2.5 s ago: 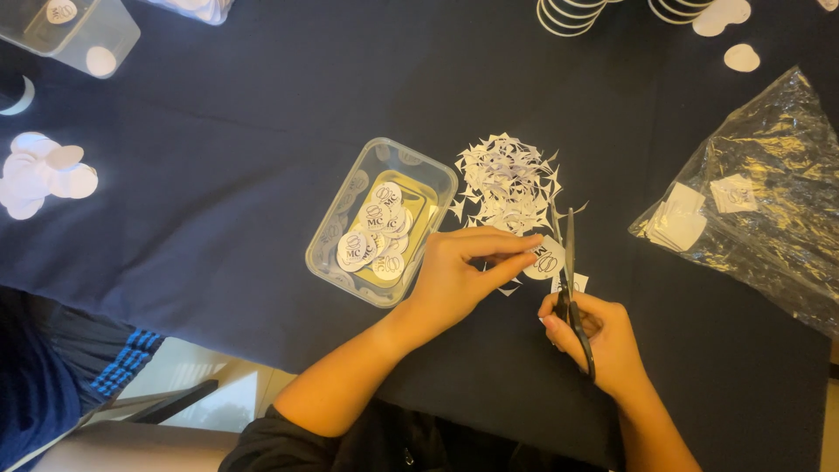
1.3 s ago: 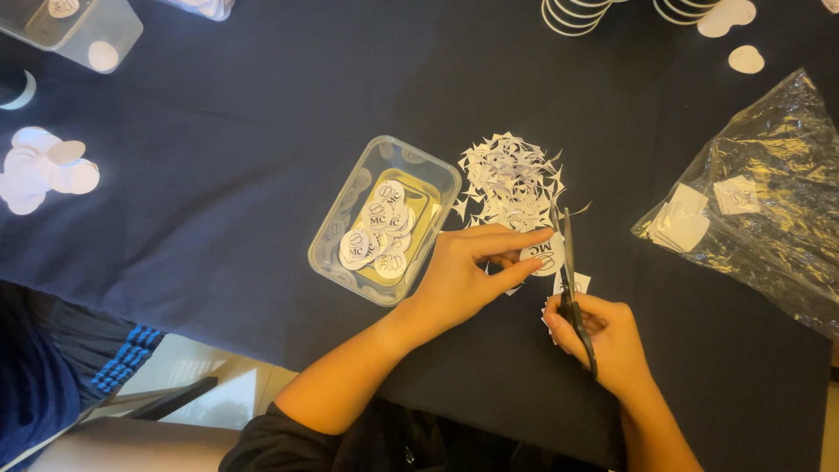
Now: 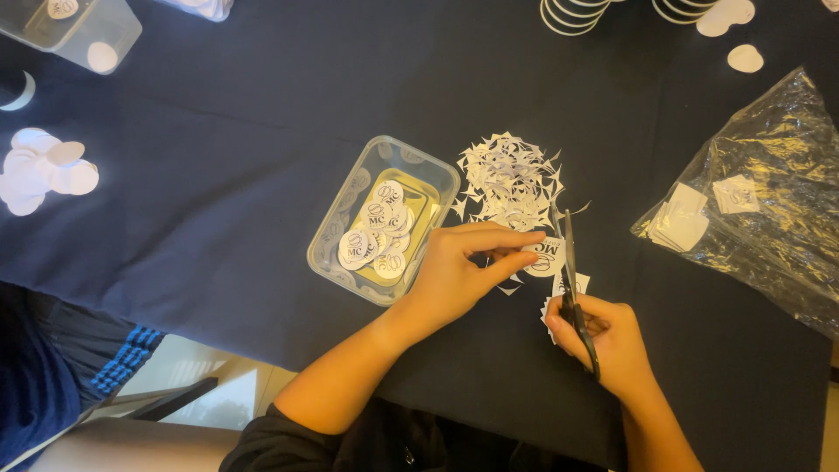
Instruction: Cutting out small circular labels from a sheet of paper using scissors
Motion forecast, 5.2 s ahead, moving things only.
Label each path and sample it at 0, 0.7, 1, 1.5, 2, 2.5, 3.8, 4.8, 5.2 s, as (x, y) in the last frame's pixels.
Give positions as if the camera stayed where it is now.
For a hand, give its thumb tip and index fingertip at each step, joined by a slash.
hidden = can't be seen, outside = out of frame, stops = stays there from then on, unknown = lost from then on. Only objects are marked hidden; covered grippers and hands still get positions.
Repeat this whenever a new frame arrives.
black-handled scissors: (570, 291) (576, 293) (576, 293) (574, 294) (572, 294) (572, 296) (621, 266) (582, 266) (583, 265)
white paper MC label: (545, 257) (555, 273) (552, 270) (547, 264) (547, 266) (543, 263) (511, 227) (432, 190) (430, 193)
left hand: (534, 259)/(540, 237) (545, 276)/(551, 254) (540, 270)/(551, 248) (535, 262)/(538, 245) (537, 265)/(540, 249) (534, 259)/(542, 244) (501, 222)/(509, 200) (419, 184)/(441, 178) (433, 190)/(435, 183)
right hand: (545, 319)/(553, 333) (552, 328)/(540, 317) (551, 325)/(547, 325) (549, 325)/(548, 330) (543, 322)/(549, 334) (546, 323)/(559, 339) (582, 295)/(605, 276) (560, 294)/(594, 260) (560, 293)/(593, 261)

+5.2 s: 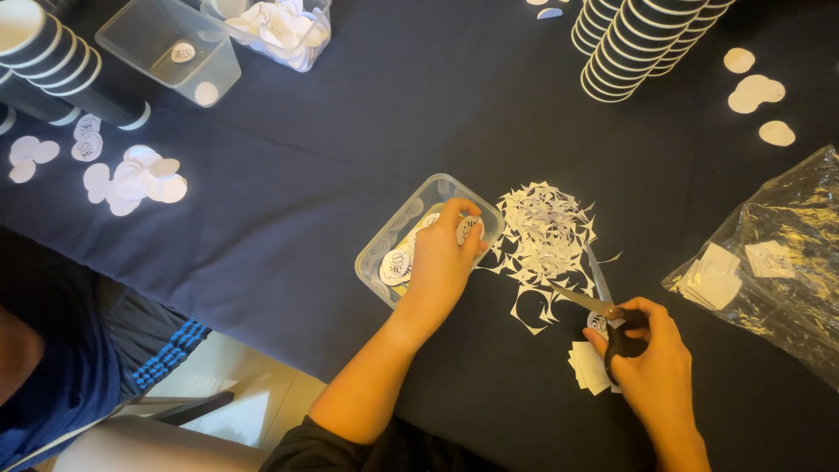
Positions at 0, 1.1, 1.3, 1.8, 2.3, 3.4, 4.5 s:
black-handled scissors: (611, 312) (586, 339) (586, 340) (615, 331) (650, 324) (643, 329) (589, 337)
white paper MC label: (598, 323) hidden hidden (569, 320) (583, 335) (588, 294) (582, 284)
left hand: (474, 227)/(477, 221) (580, 327)/(583, 294) (579, 331)/(584, 294) (554, 318)/(580, 301) (566, 330)/(584, 325) (576, 302)/(591, 292) (577, 304)/(576, 282)
right hand: (587, 337)/(622, 309) (564, 356)/(592, 320) (566, 356)/(593, 322) (578, 342)/(613, 318) (594, 331)/(622, 322) (582, 336)/(598, 327) (567, 373)/(548, 350)

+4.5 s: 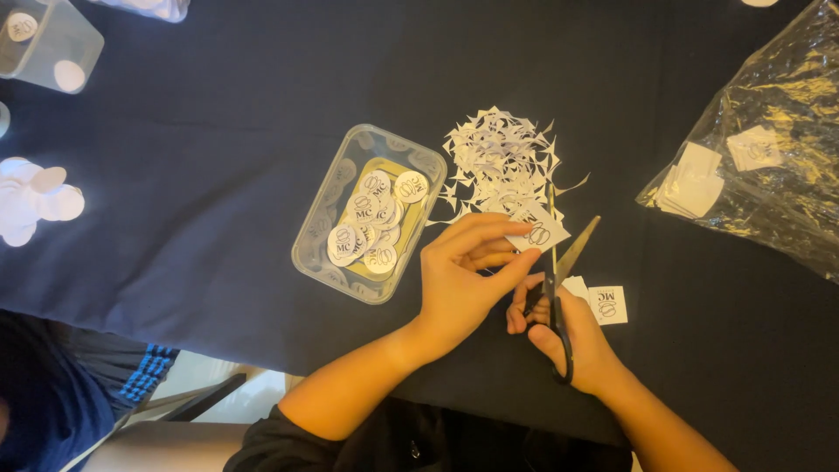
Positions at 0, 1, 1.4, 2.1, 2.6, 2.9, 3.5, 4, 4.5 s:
black-handled scissors: (554, 283) (564, 281) (566, 278) (566, 275) (569, 272) stops
white paper MC label: (536, 229) (551, 250) (550, 248) (540, 242) stops
left hand: (534, 253)/(529, 229) (548, 268)/(539, 232) (550, 264)/(537, 228) (541, 255)/(538, 222) (536, 257)/(531, 220) (536, 260)/(534, 221) (531, 254)/(527, 219) (532, 257)/(534, 221) (524, 249)/(533, 217)
right hand: (533, 330)/(514, 303) (533, 306)/(530, 311) (525, 307)/(530, 314) (527, 308)/(531, 304) (530, 305)/(535, 304) (533, 307)/(539, 304) (540, 307)/(550, 307) stops

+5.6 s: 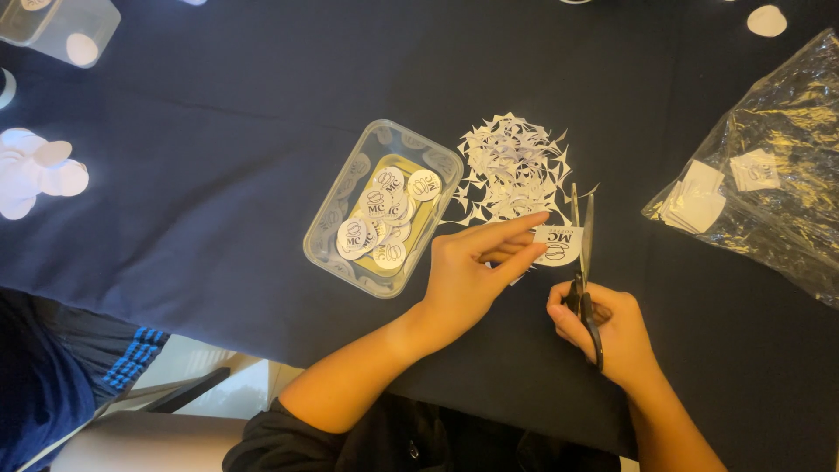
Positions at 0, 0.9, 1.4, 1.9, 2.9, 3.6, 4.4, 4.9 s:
white paper MC label: (423, 185) (423, 185) (423, 185) (423, 185) (415, 186) (307, 138) hidden hidden
clear plastic container of round labels: (383, 208) (383, 208) (383, 208) (383, 208) (365, 196) (244, 37) stops
left hand: (541, 248)/(540, 214) (547, 257)/(542, 218) (546, 251)/(543, 213) (546, 251)/(544, 220) (492, 227)/(441, 232) (492, 239)/(464, 224) (379, 175)/(333, 131) (540, 245)/(551, 234)

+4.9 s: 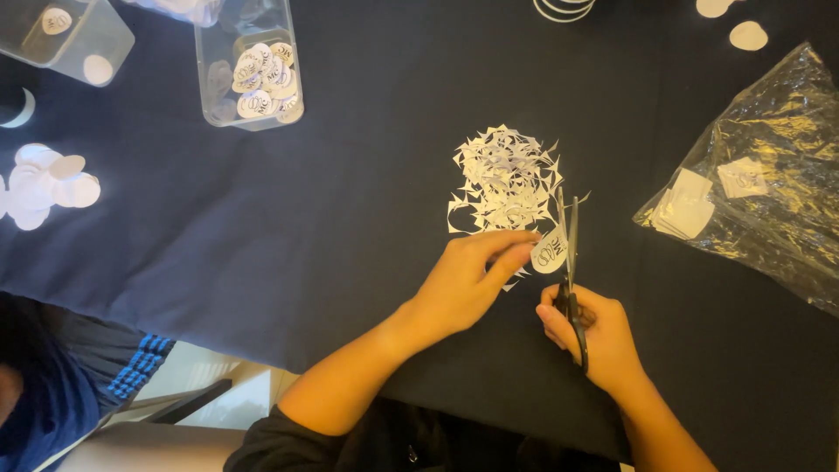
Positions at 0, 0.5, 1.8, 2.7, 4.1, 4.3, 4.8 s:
clear plastic container of round labels: (249, 59) (249, 59) (290, 31) outside hidden hidden hidden
left hand: (528, 249)/(540, 239) (532, 256)/(535, 227) (316, 80)/(315, 88) (540, 254)/(512, 231) (537, 261)/(538, 240) (534, 260)/(535, 240) (526, 256)/(525, 236)

